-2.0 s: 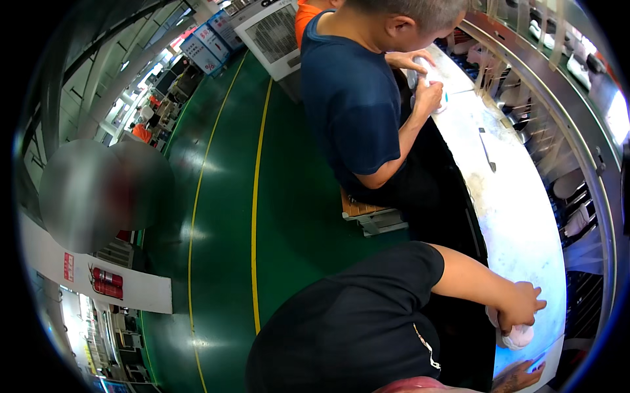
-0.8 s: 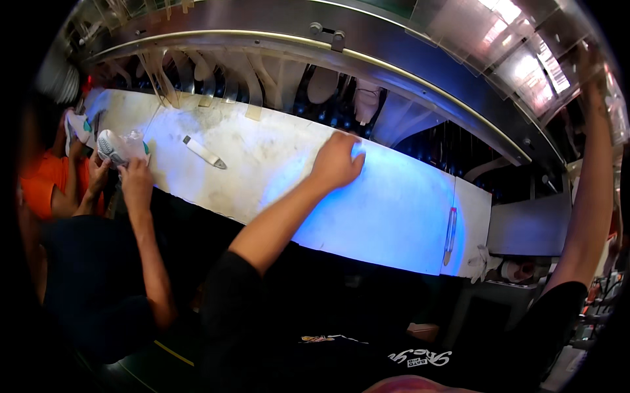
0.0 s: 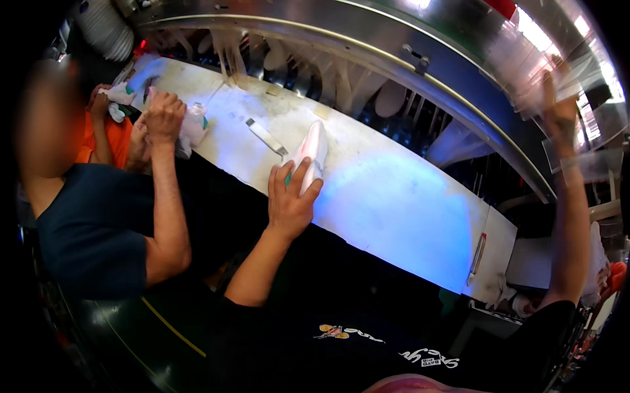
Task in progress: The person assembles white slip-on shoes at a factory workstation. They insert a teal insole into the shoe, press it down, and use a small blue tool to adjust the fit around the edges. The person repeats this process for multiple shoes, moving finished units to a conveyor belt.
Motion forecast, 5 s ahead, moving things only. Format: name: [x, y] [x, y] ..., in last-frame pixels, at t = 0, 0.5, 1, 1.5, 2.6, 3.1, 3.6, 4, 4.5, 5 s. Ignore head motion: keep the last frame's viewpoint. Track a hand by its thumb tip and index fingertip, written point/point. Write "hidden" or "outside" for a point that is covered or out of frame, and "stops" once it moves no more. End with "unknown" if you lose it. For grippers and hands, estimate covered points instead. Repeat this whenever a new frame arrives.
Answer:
white shoe upper on teal last: [308, 157] [301, 149] [295, 148] stops
white shoe upper on teal last: [391, 98] [391, 98] [402, 147] [412, 211] [381, 247] [375, 241] [367, 236] [372, 242] [372, 249] [382, 250]
white rubber shoe sole: hidden outside [438, 248] [429, 250] [410, 263] [409, 260] [408, 261] [399, 253] [390, 250] [396, 254]
left hand: [308, 194]/[314, 181] [345, 179]/[345, 163] [392, 107]/[387, 82] [372, 247]/[395, 228] [398, 216]/[399, 210] [397, 206]/[393, 195] [392, 194]/[384, 185] [381, 206]/[392, 204] [388, 218]/[391, 217] [391, 220]/[395, 216]
right hand: [541, 75]/[550, 60] [374, 18]/[382, 5] [424, 284]/[426, 267] [416, 287]/[421, 288] [417, 251]/[419, 245] [417, 245]/[419, 242] [419, 246]/[419, 243] [410, 237]/[411, 234] [400, 230]/[403, 227] [405, 234]/[407, 231]

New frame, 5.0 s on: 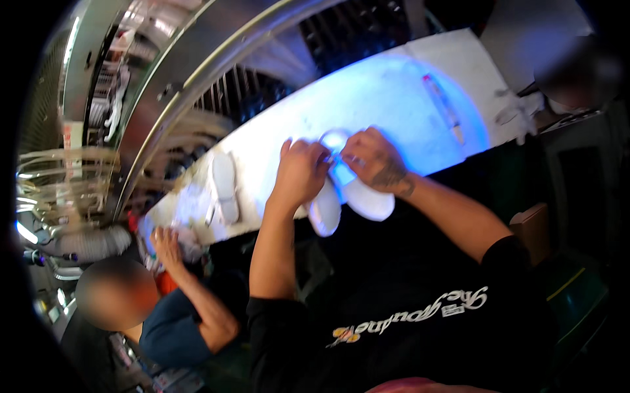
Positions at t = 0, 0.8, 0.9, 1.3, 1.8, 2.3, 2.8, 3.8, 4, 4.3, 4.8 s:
left hand: [324, 163]/[325, 156] [326, 164]/[329, 159] [326, 165]/[329, 160] [328, 167]/[331, 161] [328, 162]/[330, 153] [329, 160]/[328, 153] [333, 163]/[333, 157] [326, 163]/[334, 163] [325, 165]/[335, 165] [327, 166]/[336, 166] [330, 162]/[333, 158]

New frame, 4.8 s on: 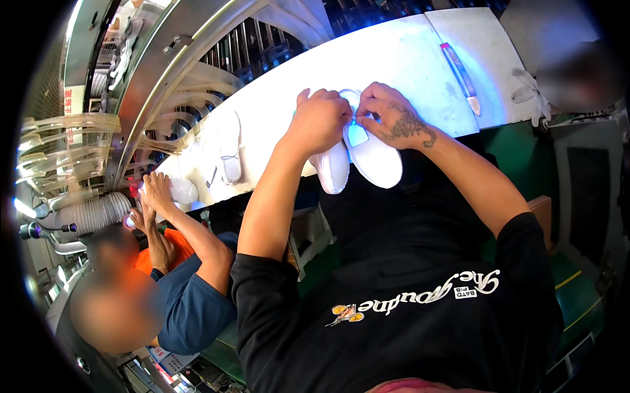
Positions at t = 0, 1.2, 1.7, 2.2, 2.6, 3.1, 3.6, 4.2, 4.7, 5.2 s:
white shoe upper on teal last: [332, 165] [396, 180] [394, 178] [395, 170] [398, 169] [386, 178] [395, 174] [412, 158] [422, 152] [421, 148]
white rubber shoe sole: [369, 149] [411, 221] [405, 222] [405, 219] [399, 222] [390, 220] [405, 212] [433, 193] [442, 187] [442, 179]
left hand: [341, 120]/[344, 116] [405, 231]/[387, 216] [401, 222]/[382, 218] [405, 223]/[379, 216] [410, 217]/[380, 208] [405, 218]/[377, 215] [416, 213]/[380, 203] [432, 204]/[403, 190] [435, 194]/[410, 182] [425, 186]/[407, 177]
right hand: [361, 123]/[361, 113] [417, 223]/[423, 206] [409, 219]/[418, 209] [411, 219]/[425, 206] [419, 208]/[424, 166] [401, 211]/[389, 177] [407, 219]/[403, 185] [444, 201]/[440, 163] [450, 190]/[446, 160] [442, 185]/[445, 156]

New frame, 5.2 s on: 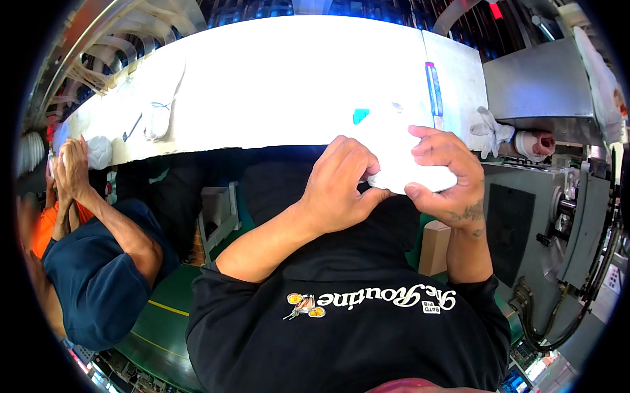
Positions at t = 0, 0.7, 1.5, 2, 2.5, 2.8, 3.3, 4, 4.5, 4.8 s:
white shoe upper on teal last: [394, 147] [414, 163] [371, 173] [379, 176] [365, 163] [349, 155] [341, 142] [318, 135] [334, 126] [322, 119]
white rubber shoe sole: [408, 183] [417, 196] [363, 202] [363, 223] [340, 225] [329, 197] [329, 187] [309, 166] [319, 155] [309, 147]
left hand: [382, 186]/[373, 172] [401, 192]/[420, 140] [375, 220]/[391, 160] [367, 238]/[356, 185] [352, 237]/[348, 201] [330, 194]/[324, 160] [343, 212]/[326, 159] [281, 139]/[280, 137] [302, 112]/[295, 103] [322, 163]/[301, 103]
right hand: [407, 188]/[420, 161] [415, 201]/[441, 150] [365, 207]/[396, 159] [355, 232]/[372, 225] [347, 227]/[367, 207] [325, 202]/[352, 187] [332, 195]/[350, 167] [307, 182]/[336, 150] [310, 178]/[334, 157] [315, 162]/[333, 141]

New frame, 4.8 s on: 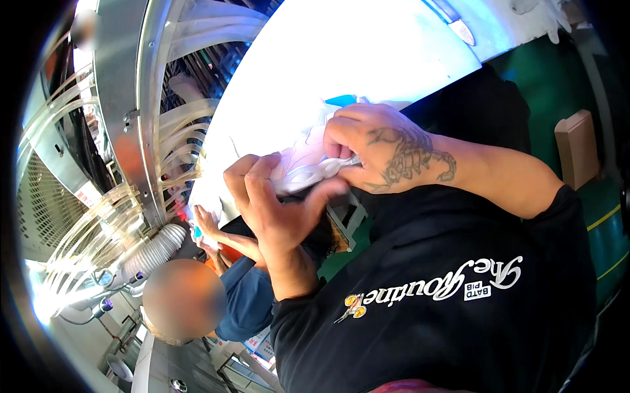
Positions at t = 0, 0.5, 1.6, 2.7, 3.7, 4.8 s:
white shoe upper on teal last: [313, 140] [297, 124] [330, 139] [339, 154] [331, 156] [326, 156]
white rubber shoe sole: [315, 174] [292, 147] [368, 169] [356, 190] [356, 191] [349, 185]
left hand: [337, 177]/[274, 156] [299, 139]/[262, 137] [378, 182]/[356, 178] [362, 202]/[346, 194] stops
right hand: [339, 172]/[340, 147] [318, 146]/[320, 106] [289, 101]/[304, 95] [277, 130]/[291, 116] [272, 144]/[284, 128] [272, 145]/[282, 131]

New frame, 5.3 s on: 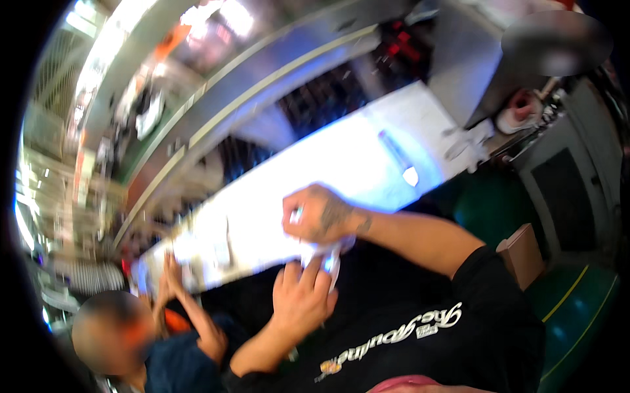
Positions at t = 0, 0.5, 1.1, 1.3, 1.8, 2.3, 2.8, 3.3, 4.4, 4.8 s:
white shoe upper on teal last: [320, 247] [309, 236] [327, 217] [352, 270] [336, 269] [339, 263] [347, 259] [348, 262] [340, 238] [341, 237]
white rubber shoe sole: [329, 267] [311, 262] [333, 257] [327, 272] [321, 286] [327, 279] [337, 272] [335, 271] [344, 256] [344, 252]
left hand: [326, 290]/[321, 277] [316, 275]/[304, 255] [336, 262]/[314, 252] [344, 285]/[319, 267] [331, 302]/[313, 284] [336, 291]/[319, 274] [344, 283]/[333, 261] [345, 282]/[333, 265] [355, 273]/[336, 246] [356, 264]/[332, 248]
right hand: [285, 227]/[289, 221] [275, 215]/[281, 209] [321, 180]/[314, 193] [336, 214]/[331, 226] [357, 278]/[341, 257] [353, 294]/[348, 266] [357, 289]/[367, 269] [360, 291]/[366, 271] [349, 273]/[344, 239] [351, 265]/[343, 230]

